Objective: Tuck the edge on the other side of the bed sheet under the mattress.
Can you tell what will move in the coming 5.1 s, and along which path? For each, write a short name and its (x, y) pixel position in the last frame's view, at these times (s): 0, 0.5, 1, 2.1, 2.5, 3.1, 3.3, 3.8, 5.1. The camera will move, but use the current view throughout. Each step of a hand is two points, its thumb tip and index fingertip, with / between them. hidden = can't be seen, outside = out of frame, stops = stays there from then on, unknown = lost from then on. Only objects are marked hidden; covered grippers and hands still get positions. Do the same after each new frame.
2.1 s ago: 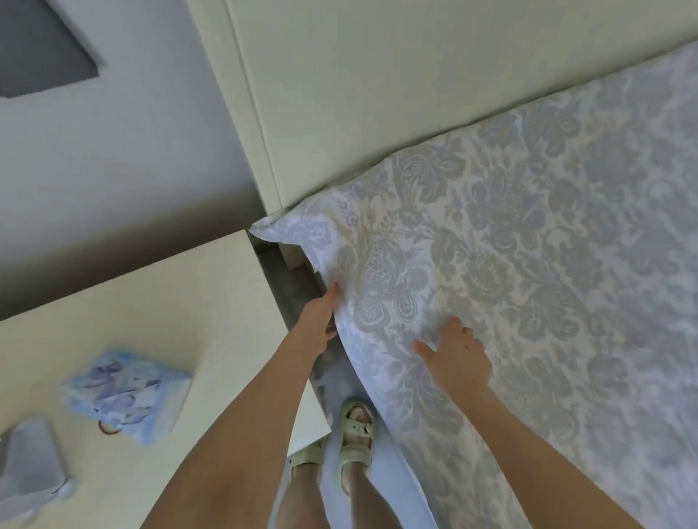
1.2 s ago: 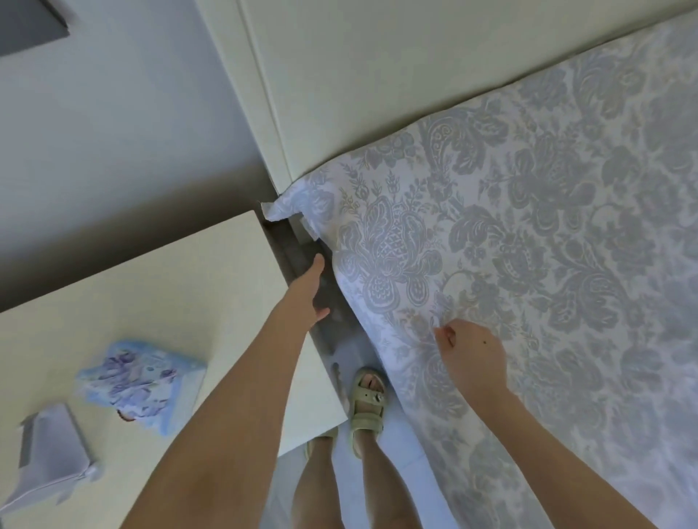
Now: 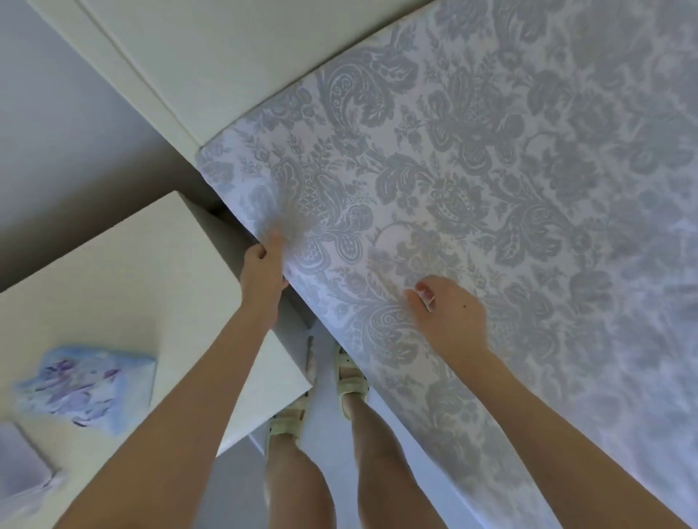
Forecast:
grey and white floral bed sheet: (491, 218) (561, 352) outside outside outside (442, 154) (422, 168) (441, 193) (491, 199)
left hand: (278, 230)/(285, 251) (394, 387)/(393, 408) (527, 507)/(525, 494) (466, 429)/(463, 408) (283, 288)/(294, 290) (238, 174)/(252, 178) (222, 165)/(251, 163) (219, 136)/(271, 148) (297, 69)/(368, 117)
right hand: (410, 286)/(416, 287) (486, 519)/(460, 525) outside outside (414, 331)/(401, 312) (264, 142)/(265, 144) (259, 143)/(266, 140) (322, 147)/(303, 116) (376, 14)/(396, 33)

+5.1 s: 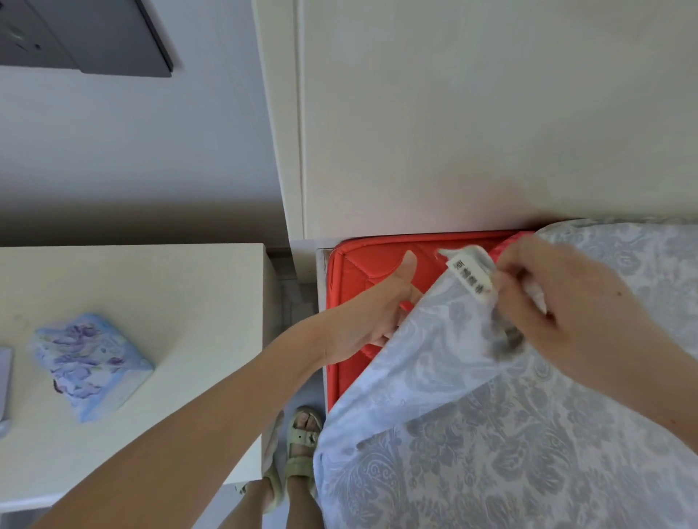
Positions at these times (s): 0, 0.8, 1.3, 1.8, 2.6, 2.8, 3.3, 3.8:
grey and white floral bed sheet: (513, 404) (468, 354) (448, 334) (429, 332) (433, 341) (433, 340) (437, 345) (428, 347)
left hand: (413, 256)/(447, 315) (301, 242)/(315, 242) (286, 235)/(289, 239) (252, 231)/(268, 228) (252, 234)/(260, 248) (253, 236)/(248, 235) (306, 247)/(330, 254) (305, 243)/(346, 255)
right hand: (491, 274)/(498, 289) (388, 242)/(387, 236) (384, 241)/(386, 249) (361, 232)/(368, 233) (363, 249)/(364, 239) (357, 246)/(358, 239) (352, 247)/(354, 239) (357, 250)/(352, 237)

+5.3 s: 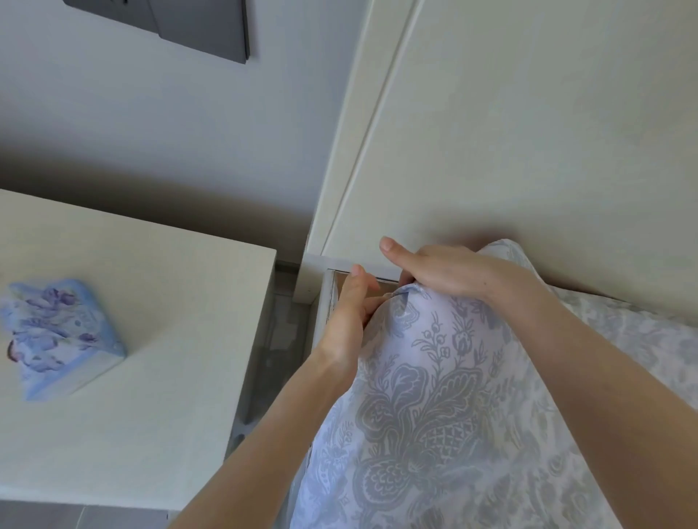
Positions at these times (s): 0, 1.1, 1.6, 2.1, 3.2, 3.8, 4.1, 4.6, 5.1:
grey and white floral bed sheet: (491, 404) (456, 404) (453, 362) (434, 354) (433, 348) (432, 353) (432, 356) (379, 399) (396, 409)
left hand: (360, 266)/(405, 294) (337, 251)/(373, 288) (315, 270)/(351, 289) (324, 263)/(344, 281) (334, 264)/(356, 281) (335, 264)/(344, 276) (332, 263)/(338, 274) (299, 348)/(328, 367) (302, 350)/(325, 363)
right hand: (381, 237)/(400, 289) (435, 239)/(433, 272) (378, 261)/(382, 267) (385, 263)/(384, 274) (387, 264)/(388, 274) (382, 265)/(386, 274) (383, 264)/(387, 275) (336, 281)/(336, 277) (305, 328)/(323, 332)

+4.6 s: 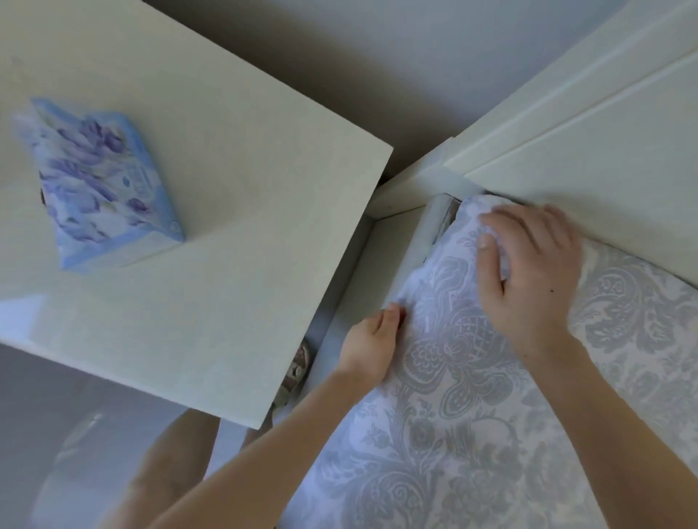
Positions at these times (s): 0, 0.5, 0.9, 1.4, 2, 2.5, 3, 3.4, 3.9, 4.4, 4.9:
grey and white floral bed sheet: (502, 404) (501, 406) (500, 409) (493, 394) (488, 395) (488, 400) (501, 461) (470, 500) outside outside outside
left hand: (400, 297)/(416, 321) (392, 293)/(410, 312) (381, 307)/(403, 317) (387, 300)/(394, 320) (392, 319)/(411, 341) (384, 296)/(399, 328) (316, 374)/(333, 378) (277, 483)/(296, 488) (296, 507)/(314, 502) (306, 501)/(337, 508) (292, 503)/(313, 520)
right hand: (492, 227)/(485, 219) (402, 267)/(420, 277) (395, 271)/(423, 267) (385, 276)/(425, 273) (374, 258)/(424, 266) (378, 287)/(421, 288) (378, 284)/(401, 281) (329, 449)/(351, 455) (299, 442)/(346, 431) (301, 437)/(350, 441) (303, 434)/(355, 431)

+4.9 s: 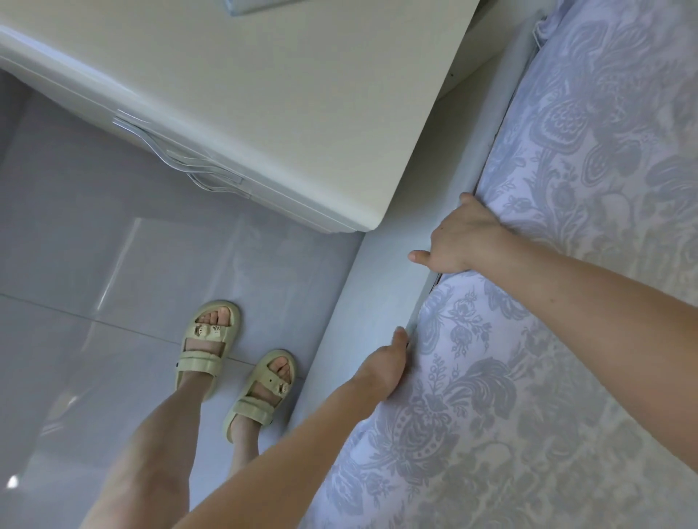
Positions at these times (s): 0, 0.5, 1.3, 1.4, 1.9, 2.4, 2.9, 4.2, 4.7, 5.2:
grey and white floral bed sheet: (545, 327) (561, 355) (550, 288) (559, 285) (558, 311) (574, 335) (569, 444) outside outside (486, 508)
left hand: (396, 324)/(406, 354) (398, 344)/(414, 364) (378, 364)/(396, 379) (382, 368)/(402, 376) (387, 367)/(416, 386) (357, 391)/(367, 397) (295, 443)/(308, 452) outside (334, 526)/outside (315, 504)/(340, 520)
right hand: (407, 251)/(453, 254) (406, 263)/(438, 273) (379, 318)/(422, 309) (380, 317)/(430, 318) (383, 353)/(417, 334) (375, 347)/(410, 330) (368, 369)/(398, 361) outside/(342, 474) (313, 510)/(355, 462) (302, 483)/(348, 466)

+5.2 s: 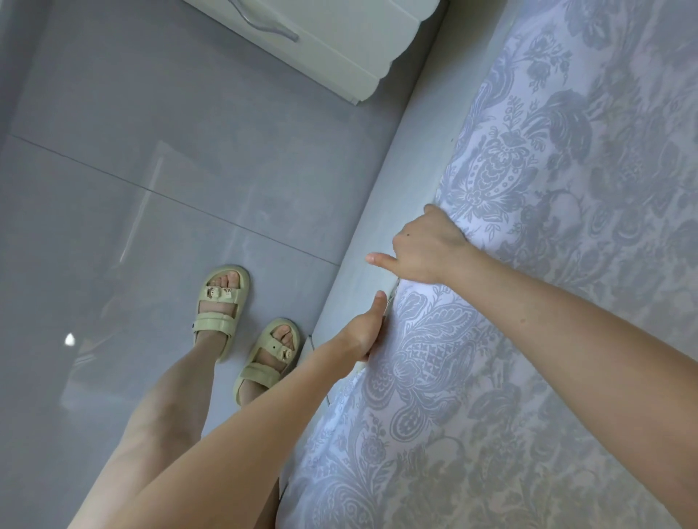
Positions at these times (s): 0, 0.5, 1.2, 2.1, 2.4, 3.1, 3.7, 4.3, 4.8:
grey and white floral bed sheet: (556, 262) (546, 284) (543, 268) (513, 398) (471, 464) outside (457, 477) (444, 497) outside
left hand: (378, 286)/(397, 320) (403, 222)/(418, 247) (417, 197)/(422, 222) (303, 448)/(317, 464) (297, 511)/outside (314, 494)/(336, 516) (290, 478)/(318, 493) (267, 483)/(289, 518) outside
right hand: (369, 253)/(408, 257) (422, 199)/(448, 183) (411, 188)/(459, 180) (340, 466)/(358, 448) (309, 485)/(344, 469) (291, 476)/(337, 454) (283, 468)/(330, 457) (286, 477)/(322, 465) outside

